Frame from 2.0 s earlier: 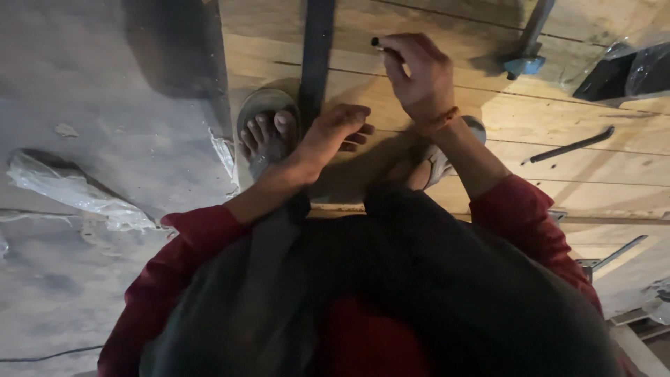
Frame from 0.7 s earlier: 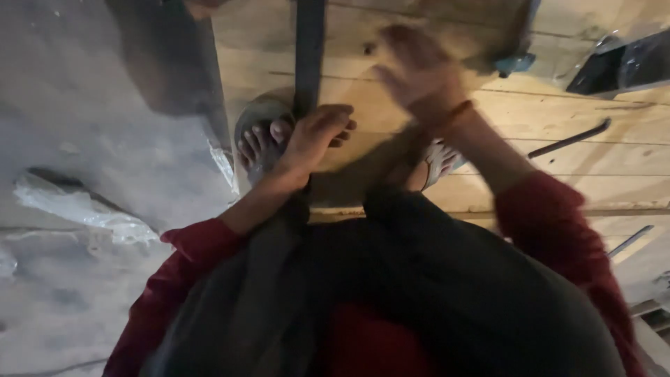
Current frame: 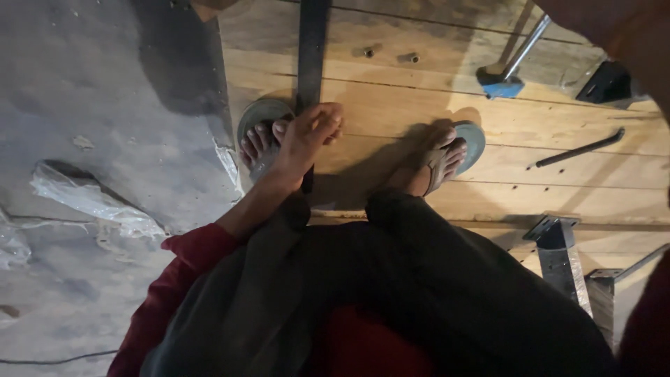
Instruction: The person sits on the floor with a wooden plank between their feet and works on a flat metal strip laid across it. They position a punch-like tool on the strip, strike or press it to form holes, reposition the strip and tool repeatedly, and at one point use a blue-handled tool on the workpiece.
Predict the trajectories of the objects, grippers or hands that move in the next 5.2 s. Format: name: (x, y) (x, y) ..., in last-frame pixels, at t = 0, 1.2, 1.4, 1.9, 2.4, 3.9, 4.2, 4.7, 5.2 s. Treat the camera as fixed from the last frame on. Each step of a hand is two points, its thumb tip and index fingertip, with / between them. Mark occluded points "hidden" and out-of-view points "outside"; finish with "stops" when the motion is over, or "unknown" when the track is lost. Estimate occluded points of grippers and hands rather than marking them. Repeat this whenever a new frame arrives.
blue-headed hammer with metal handle: (520, 57) (524, 31) (520, 34) (572, 43) (542, 54) (473, 27) (514, 49) (457, 19) (451, 14)
left hand: (335, 117)/(342, 113) (356, 124)/(355, 114) (361, 124)/(359, 113) (363, 122)/(359, 112) (361, 123)/(359, 111) (355, 124)/(357, 112) (350, 123)/(354, 109) (360, 122)/(356, 110) (365, 124)/(364, 110)
right hand: (544, 11)/(553, 13) (498, 82)/(517, 49) (496, 84)/(515, 49) (533, 87)/(565, 58) (507, 85)/(523, 61) (476, 73)/(479, 40) (494, 78)/(516, 63) (473, 65)/(476, 36) (477, 64)/(477, 23)

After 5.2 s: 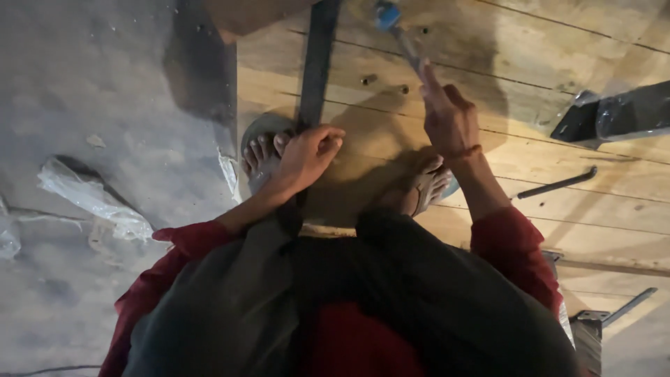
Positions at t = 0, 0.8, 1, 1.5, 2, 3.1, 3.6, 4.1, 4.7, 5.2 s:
blue-headed hammer with metal handle: (405, 44) (393, 95) (383, 92) (392, 76) (418, 111) (443, 111) (483, 141) (482, 169) (451, 106) (437, 132)
right hand: (436, 94)/(431, 58) (424, 134)/(414, 107) (422, 131)/(409, 104) (421, 120)/(417, 95) (436, 128)/(434, 112) (457, 141)/(463, 117) (475, 148)/(477, 130) (461, 148)/(461, 132) (464, 141)/(470, 121) (453, 149)/(468, 130)

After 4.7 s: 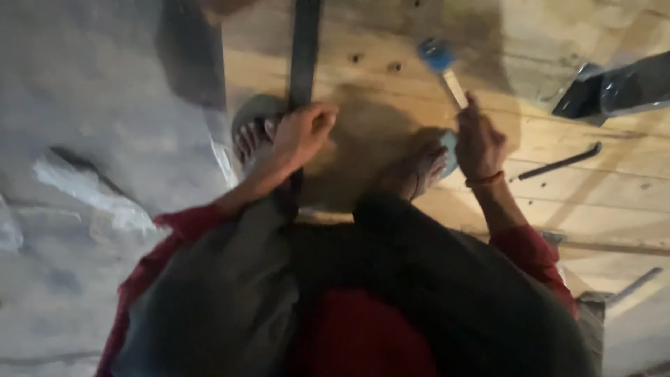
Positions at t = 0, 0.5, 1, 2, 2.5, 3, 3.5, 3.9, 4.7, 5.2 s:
blue-headed hammer with metal handle: (448, 79) (431, 107) (471, 147) (529, 77) stops
large black L-shaped hex key: (561, 163) (561, 163) (561, 163) (561, 163) (552, 164) (432, 72) (429, 51) (414, 35) (428, 56) (433, 93)
small metal threaded insert: (396, 67) (396, 67) (396, 67) (396, 67) (396, 67) (396, 67) (395, 62) (395, 60) (398, 69) (407, 79)
right hand: (463, 115)/(469, 94) (451, 124)/(466, 101) (457, 128)/(456, 113) (550, 154)/(571, 149) (551, 159)/(557, 159) (422, 75)/(415, 58) (430, 56)/(420, 55) (421, 48)/(407, 47) (439, 67)/(450, 62) (441, 106)/(450, 107)

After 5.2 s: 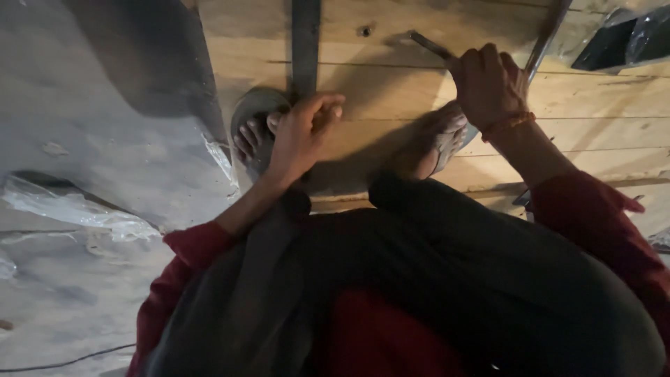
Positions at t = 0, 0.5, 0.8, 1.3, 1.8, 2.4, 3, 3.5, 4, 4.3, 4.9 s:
large black L-shaped hex key: (448, 57) (412, 62) (392, 69) (386, 72) (387, 71) outside outside outside (469, 2) (467, 14) (441, 36)
small metal threaded insert: (411, 37) (397, 23) (392, 17) (384, 28) (420, 32) (441, 18) (464, 4) (444, 8) (428, 11) (419, 12) outside
left hand: (339, 110)/(338, 98) (342, 121)/(342, 105) (379, 141)/(366, 119) (387, 128)/(377, 121) (355, 107)/(349, 100) outside outside (418, 115)/(405, 109) (408, 105)/(403, 98) (400, 121)/(397, 118) (399, 108)/(396, 103)
right hand: (455, 67)/(465, 66) (414, 72)/(424, 69) (390, 72)/(399, 70) (385, 79)/(395, 75) (403, 66)/(395, 55) (410, 1)/outside outside unknown

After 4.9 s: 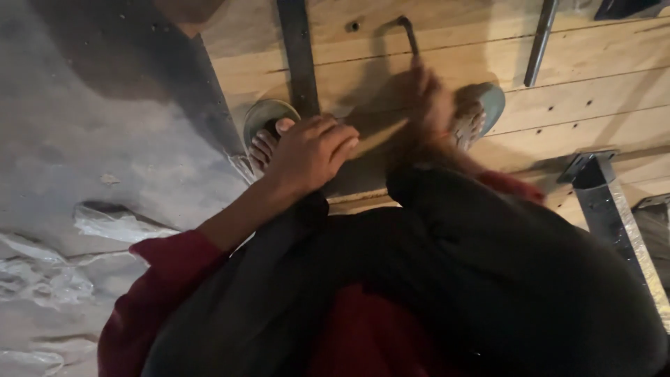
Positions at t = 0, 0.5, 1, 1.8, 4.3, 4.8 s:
large black L-shaped hex key: (417, 58) (402, 81) (387, 90) (379, 102) hidden hidden
small metal threaded insert: (401, 21) (390, 38) (375, 48) hidden hidden hidden
left hand: (353, 140)/(352, 135) (384, 143)/(380, 135) (410, 132)/(411, 144) (377, 127)/(365, 128) (320, 148)/(320, 141) (318, 145)/(318, 139)
right hand: (422, 65)/(421, 76) (397, 93)/(399, 86) (392, 99)/(377, 86) (394, 95)/(388, 75) unknown

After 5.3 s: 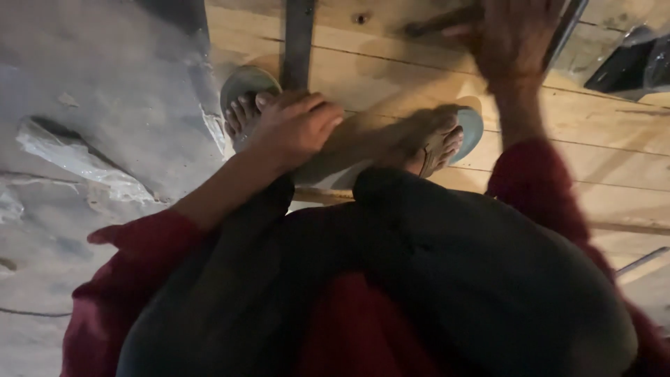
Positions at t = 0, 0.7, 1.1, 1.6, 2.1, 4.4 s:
large black L-shaped hex key: (450, 22) (451, 32) (429, 58) (428, 69) (426, 76) hidden
left hand: (336, 123)/(338, 114) (336, 138)/(335, 131) (335, 134)/(335, 127) (338, 138)/(339, 132) (340, 136)/(341, 128) (332, 130)/(333, 122)
right hand: (448, 37)/outside (459, 35)/(467, 28) (432, 67)/(446, 89) (435, 72)/(423, 96) (430, 81)/(424, 106) (450, 19)/(450, 17)

